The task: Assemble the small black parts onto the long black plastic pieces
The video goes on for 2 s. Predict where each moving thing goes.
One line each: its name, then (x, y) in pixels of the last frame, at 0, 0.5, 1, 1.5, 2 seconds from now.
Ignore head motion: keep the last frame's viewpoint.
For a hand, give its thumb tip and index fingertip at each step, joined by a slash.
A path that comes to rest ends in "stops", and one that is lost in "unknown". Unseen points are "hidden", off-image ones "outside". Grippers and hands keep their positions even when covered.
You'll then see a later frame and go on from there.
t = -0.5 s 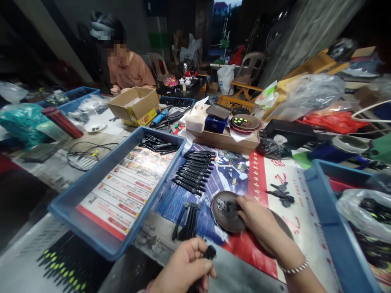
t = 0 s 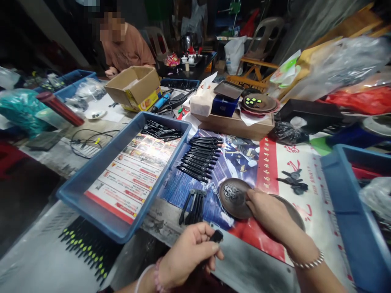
long black plastic piece: (214, 239) (217, 236) (218, 242) (233, 258) (235, 264)
small black part: hidden (248, 200) (238, 230) (243, 255) (243, 259)
left hand: (223, 245)/(216, 242) (225, 240)/(219, 239) (226, 246)/(220, 245) (240, 265)/(239, 264) (242, 270)/(245, 275)
right hand: (251, 199)/(249, 205) (251, 204)/(249, 208) (239, 223)/(236, 223) (243, 246)/(241, 251) (245, 252)/(243, 260)

